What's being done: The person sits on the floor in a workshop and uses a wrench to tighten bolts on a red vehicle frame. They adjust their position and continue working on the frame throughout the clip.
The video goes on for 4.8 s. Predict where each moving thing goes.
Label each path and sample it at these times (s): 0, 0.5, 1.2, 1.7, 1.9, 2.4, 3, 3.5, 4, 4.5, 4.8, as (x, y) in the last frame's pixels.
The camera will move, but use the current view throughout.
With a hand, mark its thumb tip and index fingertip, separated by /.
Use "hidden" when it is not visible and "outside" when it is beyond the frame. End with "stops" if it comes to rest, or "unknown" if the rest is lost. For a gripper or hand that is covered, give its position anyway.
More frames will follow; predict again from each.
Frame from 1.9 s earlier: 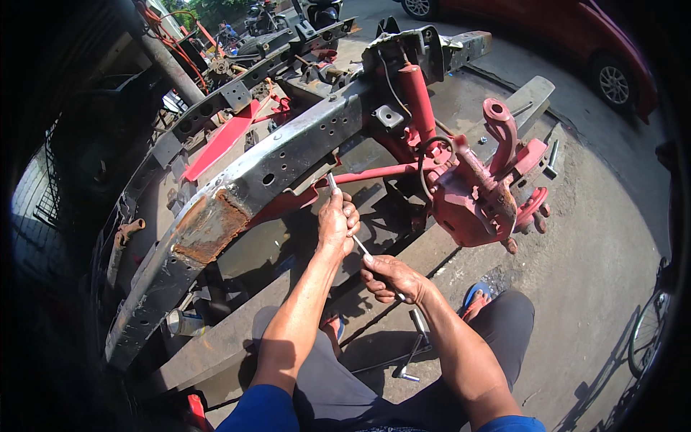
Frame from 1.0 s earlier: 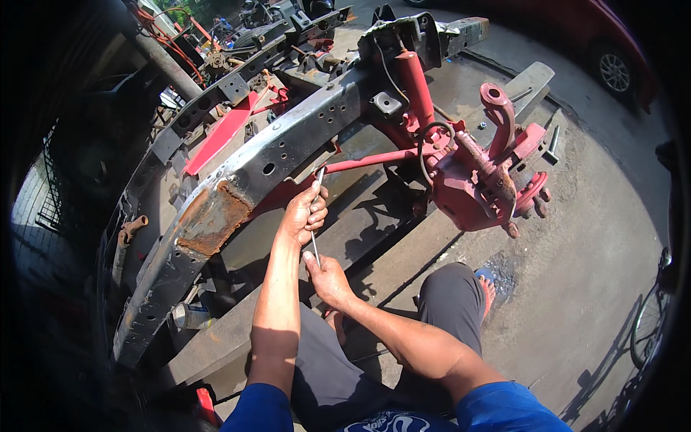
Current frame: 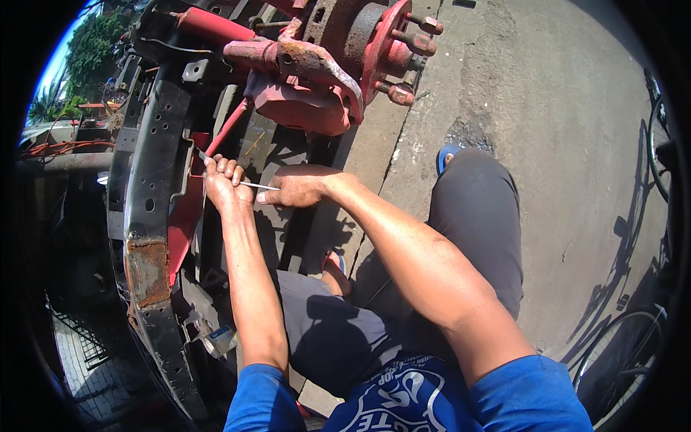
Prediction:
long silver wrench: (250, 185) (256, 180) (247, 197) (258, 198) (251, 205) (233, 230) (256, 196) (255, 187) (240, 214) (236, 223) (247, 205)
left hand: (205, 157)/(217, 157) (208, 155)/(221, 155) (205, 162)/(219, 160) (213, 160)/(231, 160) (211, 164)/(228, 165) (201, 179)/(217, 185) (212, 163)/(226, 162) (207, 159)/(221, 157) (204, 168)/(221, 171) (208, 174)/(222, 177) (207, 168)/(221, 169)
right hand: (259, 199)/(290, 206) (269, 195)/(301, 194) (257, 213)/(287, 219) (266, 212)/(293, 226) (264, 224)/(286, 241) (238, 248)/(256, 265) (265, 216)/(297, 226) (262, 203)/(299, 216) (247, 232)/(269, 252) (241, 243)/(264, 260) (257, 225)/(288, 234)

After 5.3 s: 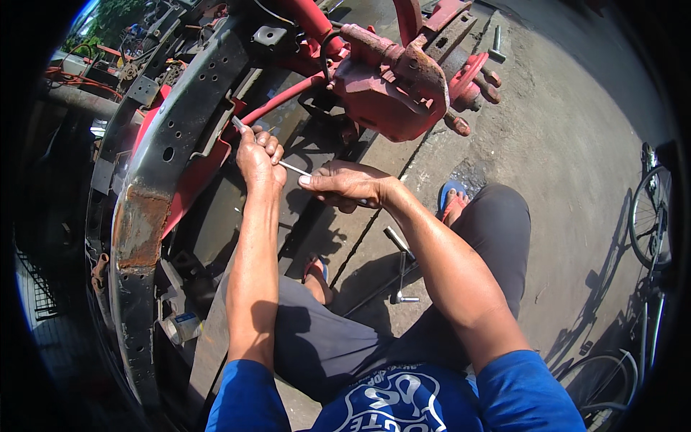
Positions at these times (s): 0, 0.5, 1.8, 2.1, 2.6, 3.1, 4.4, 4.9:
long silver wrench: (288, 166) (266, 189) (293, 163) (285, 179) (248, 207) (256, 202) (287, 174) (278, 182)
left hand: (242, 125)/(258, 128) (238, 134)/(254, 141) (244, 126)/(261, 129) (245, 131)/(260, 135) (230, 144)/(245, 154) (230, 144)/(246, 153) (242, 133)/(259, 136) (242, 132)/(258, 137)
right hand: (297, 183)/(325, 199) (271, 211)/(291, 235) (306, 181)/(333, 191) (292, 191)/(313, 212) (244, 222)/(259, 247) (255, 228)/(278, 244) (306, 189)/(324, 203) (282, 201)/(301, 224)

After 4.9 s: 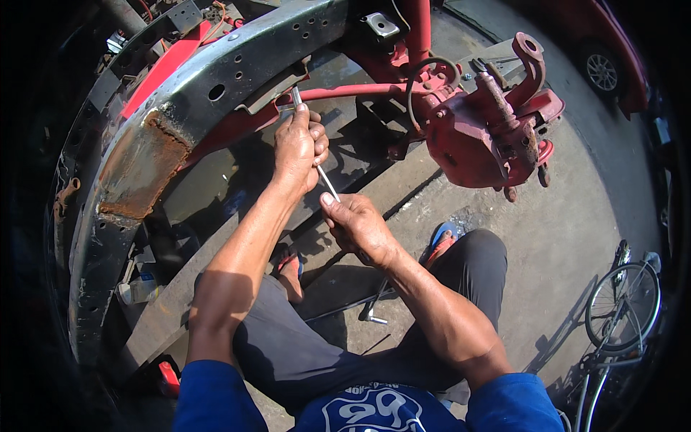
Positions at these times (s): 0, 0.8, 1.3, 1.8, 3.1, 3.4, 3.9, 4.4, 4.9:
long silver wrench: (323, 175) (301, 179) (342, 159) (330, 175) (336, 160) (346, 156) (358, 150) (329, 173) (309, 181)
left hand: (301, 105)/(315, 119) (289, 113)/(299, 125) (304, 98)/(320, 110) (304, 104)/(319, 118) (296, 99)/(314, 109) (306, 99)/(323, 110) (313, 97)/(332, 106) (302, 102)/(315, 114) (297, 105)/(310, 121)
right hand: (323, 196)/(333, 228) (304, 206)/(309, 227) (358, 184)/(361, 202) (333, 193)/(347, 231) (351, 185)/(357, 195) (365, 183)/(369, 198) (383, 175)/(382, 182) (343, 197)/(345, 221) (308, 206)/(322, 232)

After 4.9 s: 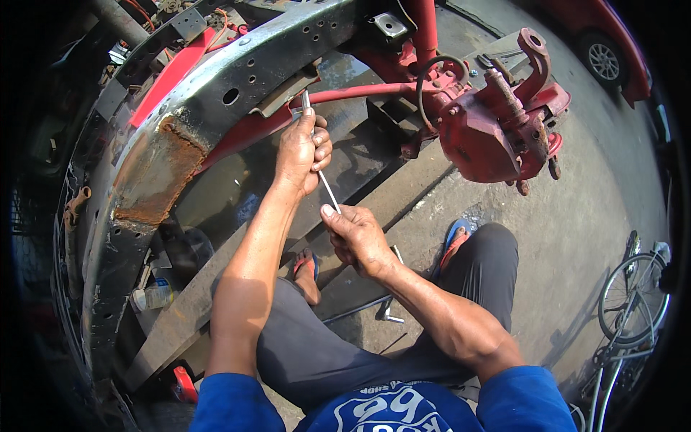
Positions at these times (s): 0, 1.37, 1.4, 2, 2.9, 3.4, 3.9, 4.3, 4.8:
long silver wrench: (325, 181) (357, 162) (357, 163) (352, 165) (320, 180) (302, 185) (305, 189) (348, 167) (350, 168)
left hand: (310, 107)/(323, 123) (317, 102)/(334, 112) (316, 102)/(334, 112) (313, 101)/(329, 112) (309, 111)/(320, 127) (296, 113)/(306, 129) (297, 119)/(306, 134) (315, 106)/(331, 117) (313, 101)/(327, 112)
right hand: (325, 207)/(340, 232) (371, 191)/(379, 211) (371, 190)/(379, 211) (373, 191)/(374, 207) (320, 202)/(321, 227) (299, 205)/(306, 224) (312, 213)/(312, 231) (361, 195)/(361, 201) (372, 196)/(370, 208)

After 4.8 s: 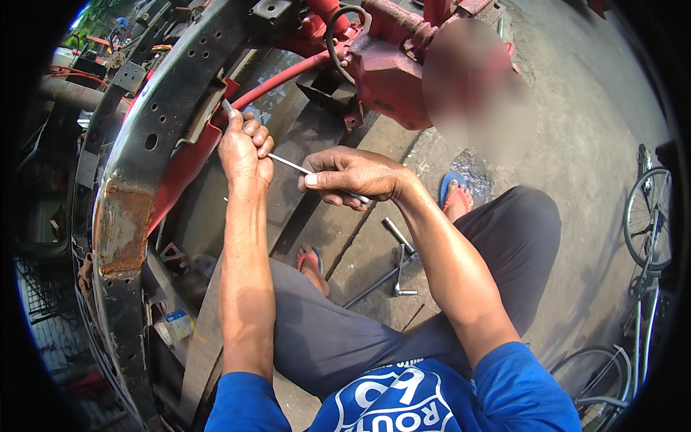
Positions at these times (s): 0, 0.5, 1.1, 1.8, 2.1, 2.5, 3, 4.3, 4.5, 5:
long silver wrench: (284, 161) (280, 168) (249, 195) (307, 135) (300, 150) (297, 155) (242, 201) (285, 163) (265, 179) (249, 192)
left hand: (233, 109)/(250, 114) (239, 110)/(258, 116) (225, 127)/(241, 137) (247, 102)/(268, 103) (245, 102)/(266, 105) (245, 103)/(269, 107) (221, 124)/(238, 137) (237, 109)/(257, 113) (231, 114)/(249, 122) (228, 126)/(242, 137)
right hand: (307, 183)/(316, 194) (290, 185)/(303, 211) (254, 215)/(268, 231) (323, 155)/(344, 157) (319, 166)/(335, 187) (309, 170)/(330, 201) (239, 211)/(249, 237) (295, 179)/(314, 205) (268, 200)/(286, 223) (251, 216)/(268, 237)

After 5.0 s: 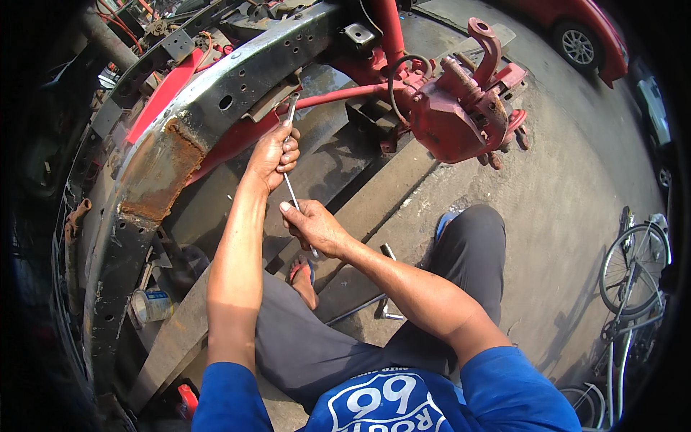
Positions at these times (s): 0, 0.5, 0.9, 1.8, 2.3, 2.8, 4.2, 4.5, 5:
long silver wrench: (288, 184) (336, 167) (345, 157) (283, 183) (338, 165) (331, 165) (341, 158) (333, 168) (278, 184)
left hand: (284, 119)/(294, 134) (295, 115)/(312, 122) (300, 105)/(317, 114) (283, 118)/(291, 134) (301, 112)/(316, 122) (300, 108)/(316, 118) (300, 109)/(318, 117) (301, 111)/(317, 121) (282, 114)/(293, 132)
right hand: (285, 205)/(295, 229) (342, 187)/(362, 205) (356, 173)/(368, 194) (277, 199)/(285, 223) (340, 181)/(359, 200) (347, 178)/(348, 199) (352, 178)/(367, 192) (346, 180)/(351, 202) (281, 198)/(282, 221)

